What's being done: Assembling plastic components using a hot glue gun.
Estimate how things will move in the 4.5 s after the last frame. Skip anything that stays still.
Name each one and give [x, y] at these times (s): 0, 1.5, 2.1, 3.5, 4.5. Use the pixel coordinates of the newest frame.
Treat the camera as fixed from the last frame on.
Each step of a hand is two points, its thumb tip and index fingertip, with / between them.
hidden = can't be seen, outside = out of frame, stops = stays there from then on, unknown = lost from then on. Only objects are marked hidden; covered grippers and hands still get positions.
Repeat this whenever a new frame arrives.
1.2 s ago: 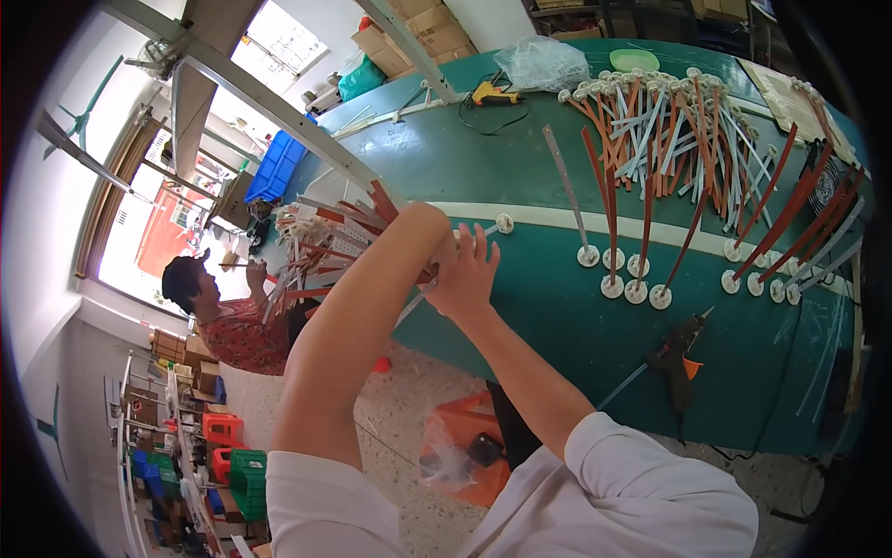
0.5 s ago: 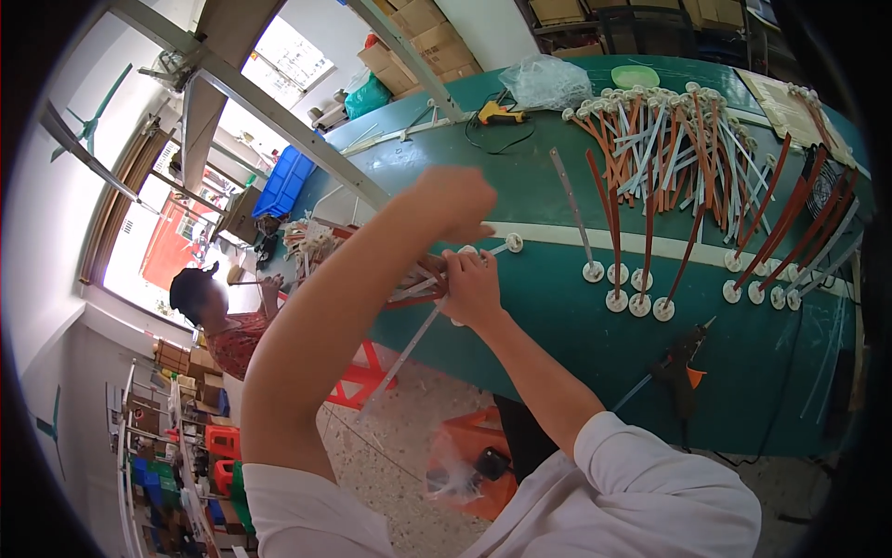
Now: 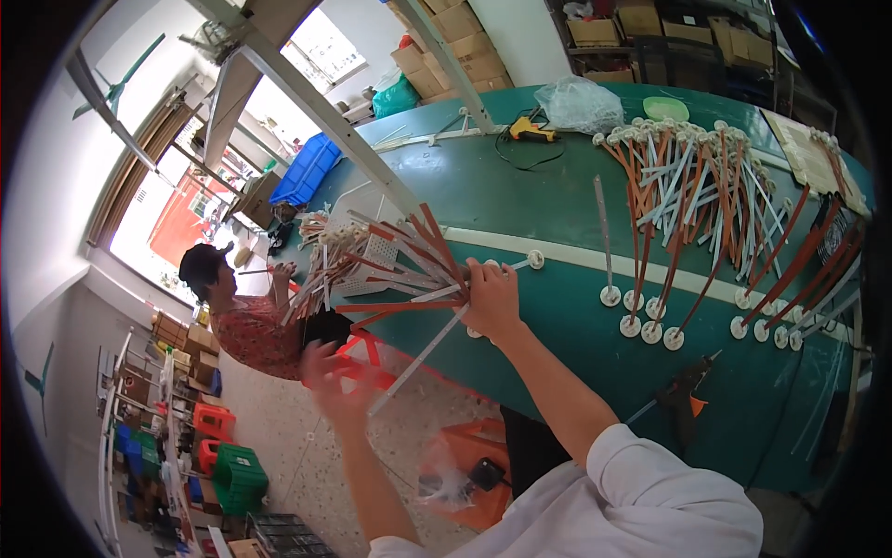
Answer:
bundle of brown and white strips with white discs: [453, 286] [419, 303] [431, 302] [456, 294] [508, 294]
left hand: [375, 369]/[334, 345] [438, 273]/[419, 256] [444, 295]/[427, 271] [490, 230]/[450, 214] [471, 328]/[471, 308]
right hand: [462, 299]/[474, 262] [427, 333]/[410, 265] [454, 313]/[421, 254] [435, 283]/[454, 236] [498, 252]/[505, 250]

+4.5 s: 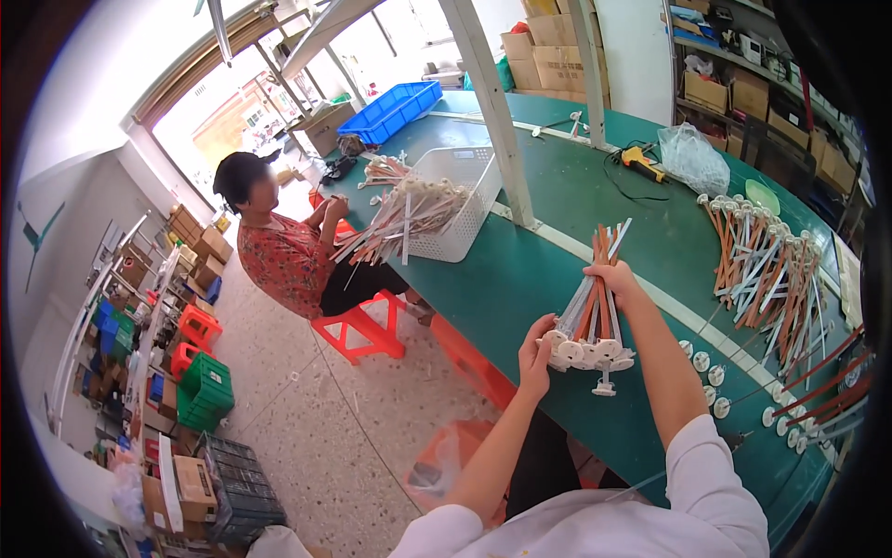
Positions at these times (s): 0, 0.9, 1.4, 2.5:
left hand: [551, 335]/[554, 315] [548, 314]/[552, 307] [505, 312]/[495, 298] [462, 251]/[460, 239]
right hand: [590, 267]/[595, 267] [632, 298]/[640, 303] [557, 412]/[565, 403] [571, 413]/[574, 405]

